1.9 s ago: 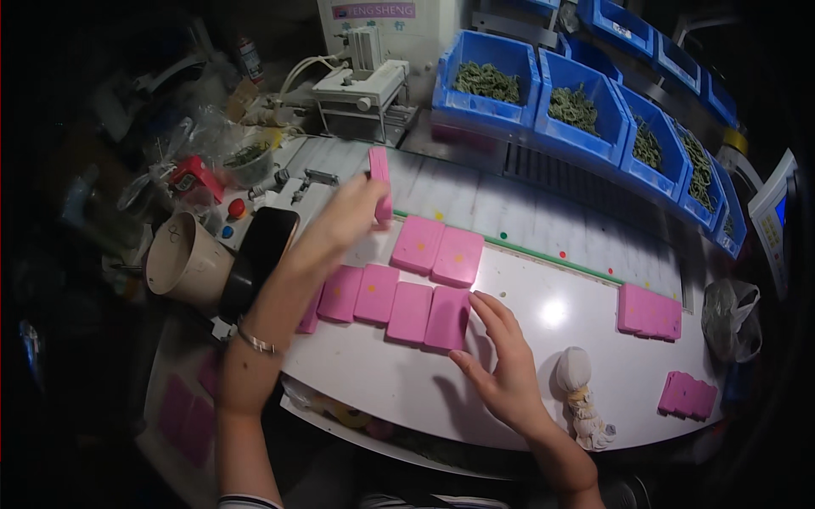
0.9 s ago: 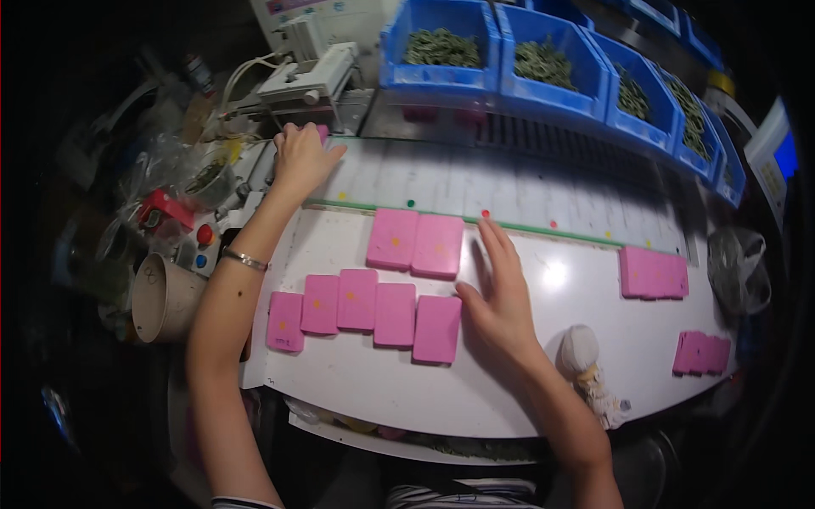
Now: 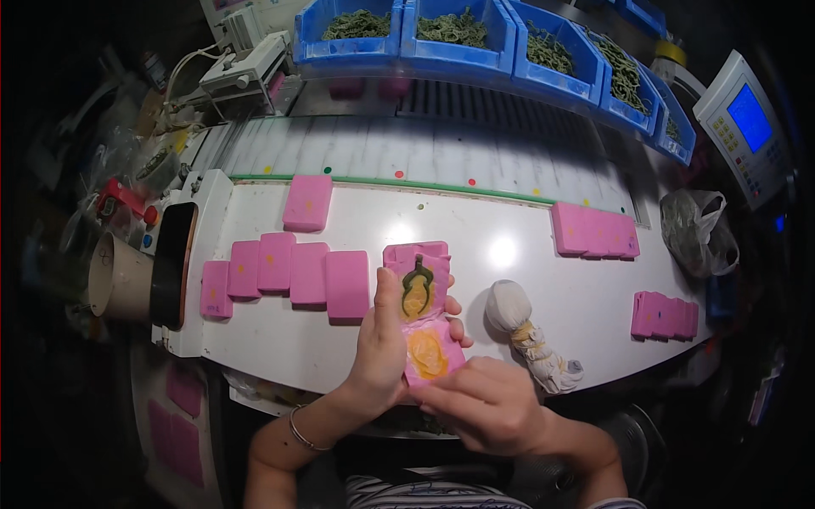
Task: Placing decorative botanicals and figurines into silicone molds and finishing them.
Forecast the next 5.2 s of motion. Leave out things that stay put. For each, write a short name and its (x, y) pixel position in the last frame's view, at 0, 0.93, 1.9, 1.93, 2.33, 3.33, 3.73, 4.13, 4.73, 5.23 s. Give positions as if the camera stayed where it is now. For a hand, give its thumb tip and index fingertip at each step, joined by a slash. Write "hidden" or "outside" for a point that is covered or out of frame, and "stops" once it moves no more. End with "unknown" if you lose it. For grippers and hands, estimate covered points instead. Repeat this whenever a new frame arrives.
pink silicone mold with yellow cavity: (423, 313) (400, 340) (431, 359) (433, 358) (416, 396) (445, 356) (448, 332) (446, 328) (435, 338) (440, 321)
white cloth powder pouch: (520, 323) (520, 323) (520, 323) (520, 323) (520, 323) (520, 323) (520, 323) (510, 311) (489, 309) (446, 359)
green wax ring: (418, 285) (494, 331) (483, 390) (483, 391) (474, 373) (610, 35) hidden hidden hidden hidden
left hand: (376, 266)/(445, 283) (370, 281)/(424, 321) (462, 383)/(482, 360) (459, 383)/(483, 359) (435, 379)/(445, 361) (383, 311)/(438, 297) (371, 268)/(441, 278) (409, 274)/(468, 296) (406, 285)/(462, 315) (398, 290)/(461, 304)
right hand: (431, 407)/(425, 384) (519, 342)/(530, 332) (500, 373)/(491, 387) (498, 369)/(487, 384) (500, 372)/(491, 374) (624, 44)/(616, 54) (504, 363)/(474, 348) (529, 351)/(531, 304) (496, 357)/(477, 312) (477, 396)/(439, 360)

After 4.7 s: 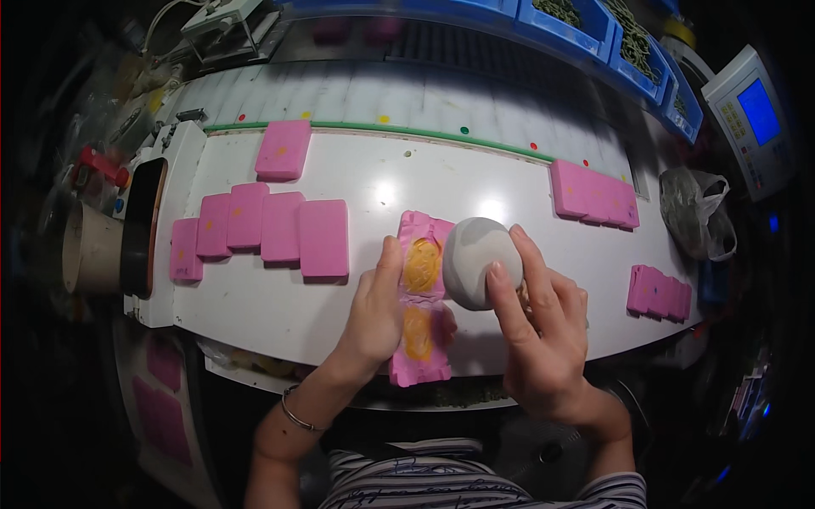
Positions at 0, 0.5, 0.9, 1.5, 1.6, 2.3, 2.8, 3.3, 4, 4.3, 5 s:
pink silicone mold with yellow cavity: (422, 299) (427, 279) (429, 286) (271, 136) (218, 79) (213, 76) (213, 76) (213, 76) (213, 76) (213, 76) hidden
pink silicone mold with yellow-green cavity: (283, 149) (283, 149) (283, 149) (283, 149) (283, 149) (283, 149) (416, 229) (397, 279) (359, 294) (411, 356) (371, 334)
white cloth powder pouch: (484, 267) (433, 324) (510, 258) stops
green wax ring: hidden hidden hidden hidden hidden hidden hidden (396, 243) (460, 296) (435, 338) (449, 335)
left hand: (389, 236)/(452, 273) (378, 240)/(452, 260) (352, 256)/(429, 234) (256, 120)/(284, 129) (226, 86)/(233, 92) (315, 131)/(274, 113) (422, 241)/(436, 265) (358, 212)/(425, 257) (336, 218)/(397, 259) (442, 350)/(451, 327) (423, 334)/(437, 311)
right hand: (490, 323)/(471, 270) (467, 367)/(426, 325) (458, 294)/(460, 241) (399, 260)/(398, 216) (391, 274)/(382, 235) (385, 287)/(370, 263) (402, 297)/(440, 193) (443, 304)/(440, 256) (490, 322)/(506, 297) (463, 351)/(460, 335) (479, 335)/(465, 331)

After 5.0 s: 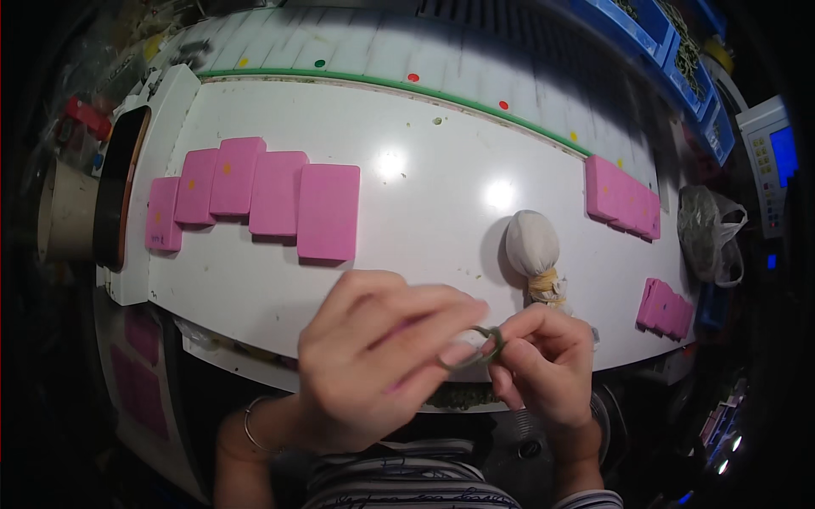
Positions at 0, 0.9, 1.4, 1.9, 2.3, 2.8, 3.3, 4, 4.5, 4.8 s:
pink silicone mold with yellow-green cavity: (397, 363) (401, 328) (401, 290) (440, 281) (436, 300) (459, 271) (473, 310) (247, 12) (229, 19) (224, 17)
white cloth powder pouch: (537, 258) (537, 258) (537, 258) (532, 239) (469, 272) (449, 332) (548, 276) stops
green wax ring: (472, 347) (638, 132) hidden hidden hidden hidden hidden hidden hidden hidden
left hand: (443, 344)/(467, 322) (420, 279)/(419, 286) (367, 204)/(419, 220) (408, 197)/(472, 234) (400, 215)/(461, 262) (393, 234)/(469, 247) (396, 277)/(465, 228) (249, 21)/(231, 19) (240, 36)/(221, 29) (479, 103)/(478, 78)
right hand: (504, 348)/(489, 343) (661, 146)/(647, 157) (596, 223)/(586, 195) (550, 344)/(548, 271) (514, 341)/(489, 292) (506, 396)/(454, 355) (481, 331)/(502, 269) (484, 345)/(488, 304) (561, 300)/(572, 255) (643, 211)/(656, 190)

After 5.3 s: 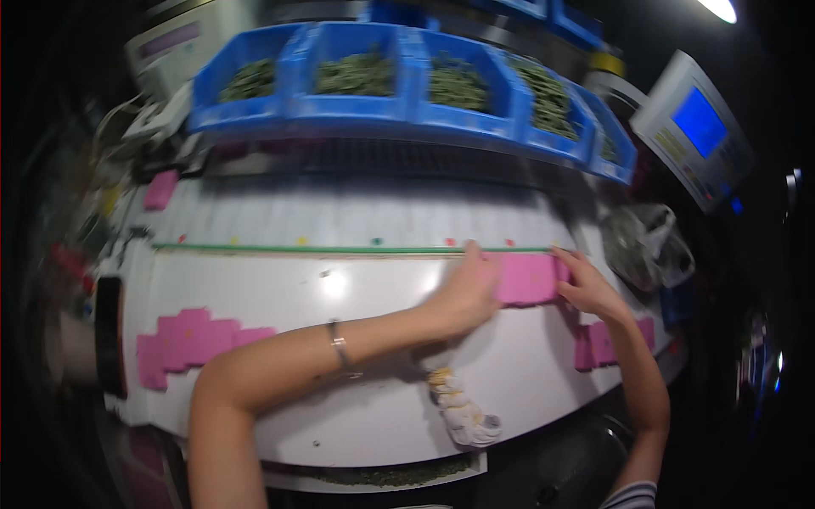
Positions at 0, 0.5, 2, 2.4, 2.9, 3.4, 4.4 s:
pink silicone mold with blue cavity: (257, 335) (257, 335) (301, 426) (334, 434) (334, 456) (333, 445) (347, 465)
green branched wax piece: hidden hidden (336, 438) (353, 417) (343, 431) (343, 427) (355, 428)
left hand: (500, 302)/(496, 264) (311, 317)/(287, 267) (250, 390)/(324, 378) (381, 483)/(329, 398) (293, 405)/(367, 386) (317, 394)/(358, 394) (367, 449)/(369, 416)
right hand: (560, 287)/(554, 251) (470, 304)/(451, 266) (368, 478)/(339, 469) (368, 440)/(369, 417) (363, 414)/(364, 402) (356, 426)/(356, 407) (377, 436)/(369, 417)

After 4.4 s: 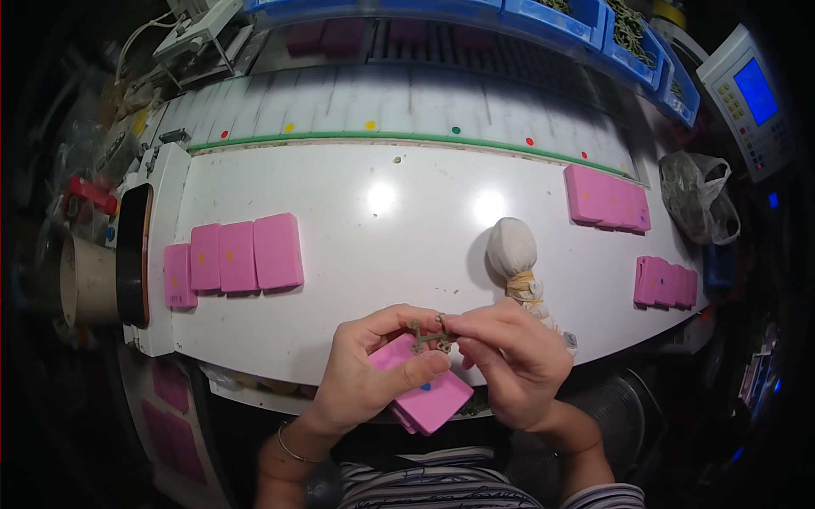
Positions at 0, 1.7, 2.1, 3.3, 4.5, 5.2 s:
pink silicone mold with blue cavity: (422, 386) (420, 313) (442, 309) (417, 297) (510, 308) (412, 257)
white cloth powder pouch: (517, 265) (517, 265) (514, 248) (524, 279) (512, 292) (512, 292)
left hand: (446, 364)/(447, 323) (362, 220)/(439, 247) (413, 225)/(475, 269) (376, 246)/(436, 263) (509, 336)/(506, 277) (418, 276)/(409, 237)
right hand: (456, 348)/(455, 320) (530, 225)/(495, 189) (528, 309)/(531, 243) (533, 342)/(528, 278) (524, 326)/(560, 265) (766, 163)/(773, 168)

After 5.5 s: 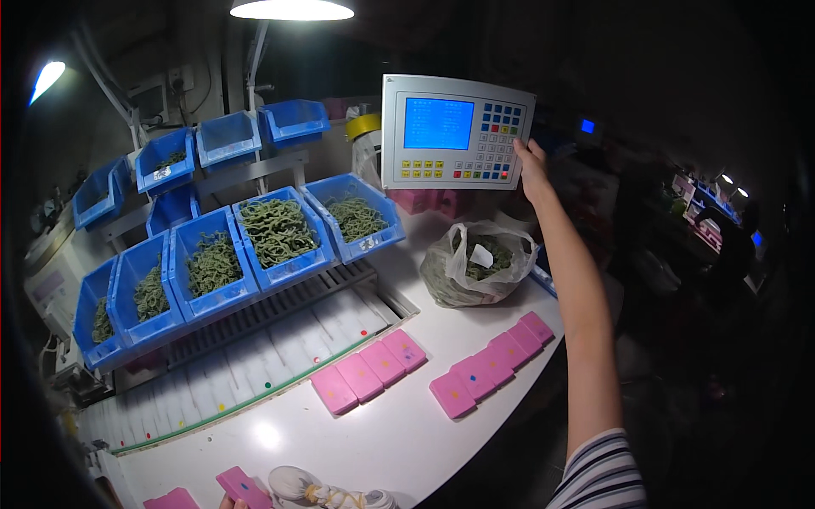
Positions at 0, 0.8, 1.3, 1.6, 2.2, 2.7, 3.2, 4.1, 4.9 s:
pink silicone mold with blue cavity: (243, 489) (240, 497) (237, 498) outside (217, 493) (220, 495) (187, 505) (95, 406) hidden
left hand: (246, 503)/(237, 487) (265, 504)/(231, 482) (259, 508)/(228, 489) outside/(216, 503) outside/(212, 494) outside/(213, 493) outside/(184, 495) (147, 383)/(127, 364) (171, 360)/(155, 332)
right hand: (514, 139)/(510, 139) (533, 133)/(530, 132) (537, 134)/(534, 133) (496, 138)/(495, 139) (510, 139)/(509, 141) (512, 138)/(511, 139) (508, 165)/(519, 150) (210, 355)/(203, 329) (200, 338)/(202, 326)

